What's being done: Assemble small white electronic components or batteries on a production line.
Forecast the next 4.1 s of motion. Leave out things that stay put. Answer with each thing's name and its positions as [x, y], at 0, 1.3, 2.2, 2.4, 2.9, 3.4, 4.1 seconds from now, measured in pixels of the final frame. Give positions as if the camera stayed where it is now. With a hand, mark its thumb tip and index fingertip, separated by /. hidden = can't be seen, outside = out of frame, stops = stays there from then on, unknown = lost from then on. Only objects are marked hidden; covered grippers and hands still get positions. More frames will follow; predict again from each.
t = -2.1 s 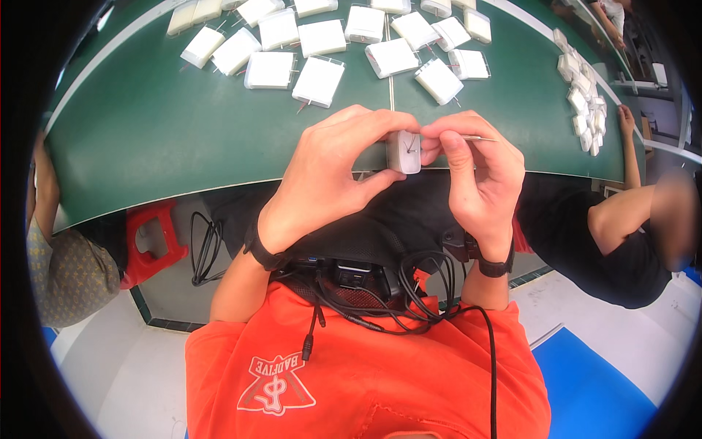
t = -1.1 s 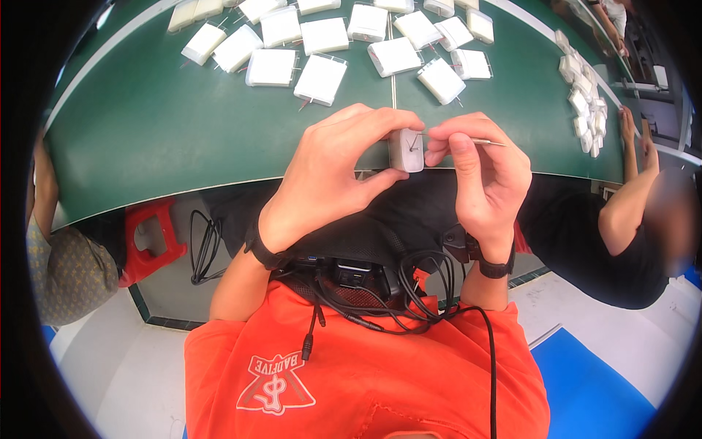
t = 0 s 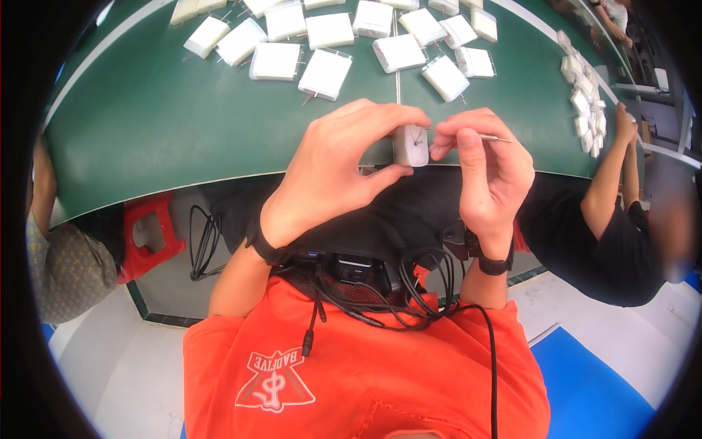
thin metal hand tool: [474, 135] [465, 134] [490, 139] [477, 136] [466, 138] [465, 143] [491, 138]
right hand: [456, 125]/[444, 128] [443, 126]/[437, 130] [468, 126]/[455, 130] [456, 126]/[444, 132] [448, 131]/[434, 135] [443, 140]/[437, 134] [468, 125]/[456, 125]

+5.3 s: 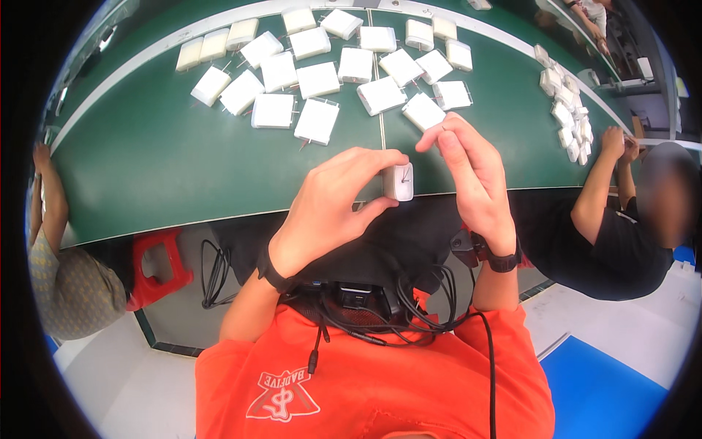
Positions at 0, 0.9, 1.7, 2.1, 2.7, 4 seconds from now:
white block component with wire leads: [399, 182] [399, 179] [398, 180] [400, 181] [402, 180] [163, 25]
thin metal hand tool: hidden [444, 160] [438, 163] [452, 143] [469, 117] [441, 135]
left hand: [384, 202]/[401, 161] [386, 200]/[397, 156] [387, 200]/[398, 155] [388, 199]/[396, 155] [389, 200]/[400, 159] [167, 35]/[152, 23]
right hand: [434, 139]/[425, 145] [437, 159]/[427, 156] [425, 160]/[422, 155] [413, 149]/[413, 149] [479, 94]/[458, 110] [449, 115]/[441, 131]

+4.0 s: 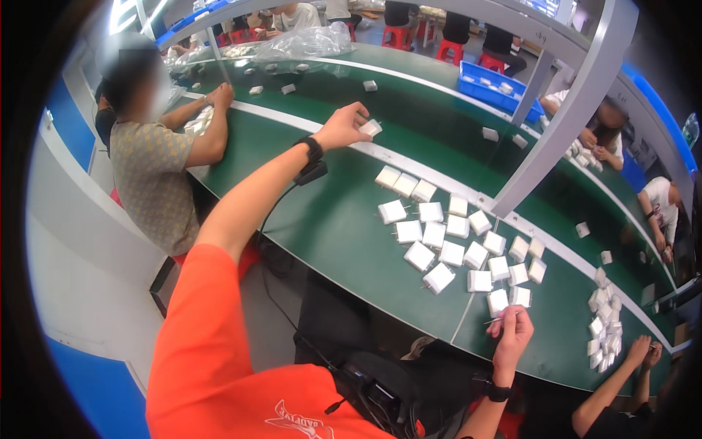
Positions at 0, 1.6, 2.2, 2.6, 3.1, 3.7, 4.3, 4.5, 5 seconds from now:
white block component with wire leads: hidden [376, 166] [445, 308] [450, 315] [454, 313] [452, 319] stops
thin metal hand tool: [499, 318] [510, 312] hidden hidden hidden hidden [485, 315] [486, 315] [493, 309]
left hand: [370, 139]/[364, 119] [367, 182]/[380, 156] [433, 326]/[449, 295] [436, 326]/[457, 300] [451, 332]/[459, 293] [445, 334]/[459, 306] stops
right hand: [510, 307]/[501, 315] [522, 301]/[508, 306] [472, 326]/[468, 320] [445, 330]/[458, 313] [447, 331]/[462, 320] [466, 324]/[468, 312] [465, 318]/[466, 313] [465, 319]/[468, 314] [470, 316]/[475, 310]

